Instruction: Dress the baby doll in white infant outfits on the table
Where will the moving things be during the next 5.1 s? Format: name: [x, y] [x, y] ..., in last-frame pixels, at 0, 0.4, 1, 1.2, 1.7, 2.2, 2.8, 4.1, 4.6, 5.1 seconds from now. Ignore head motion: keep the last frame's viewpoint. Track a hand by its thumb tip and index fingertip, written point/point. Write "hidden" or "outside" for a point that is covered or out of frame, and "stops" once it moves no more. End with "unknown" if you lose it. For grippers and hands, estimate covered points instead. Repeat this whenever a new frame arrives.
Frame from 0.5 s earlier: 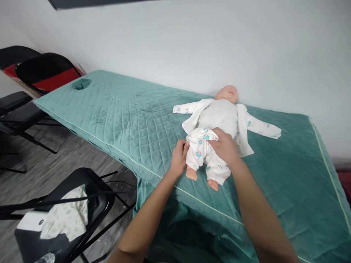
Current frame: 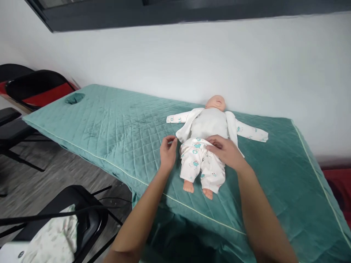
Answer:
white patterned baby pants: [202, 163] [202, 165] [202, 165] [202, 165] [202, 165] [202, 165] [202, 173] [205, 159] stops
left hand: [176, 139]/[176, 138] [179, 128]/[178, 128] [171, 125]/[170, 125] [167, 128]/[168, 127] [181, 134]/[184, 131] [188, 137]/[188, 139] [191, 149]/[190, 149] [189, 132]/[187, 135] [190, 133]/[189, 135] [202, 128]/[197, 129]
right hand: [207, 144]/[207, 141] [234, 136]/[236, 140] [245, 136]/[250, 139] [253, 140]/[256, 141] [229, 143]/[228, 148] [225, 142]/[225, 146] [203, 160]/[208, 159] [224, 136]/[224, 137] [222, 146]/[222, 142] [223, 137]/[223, 136]

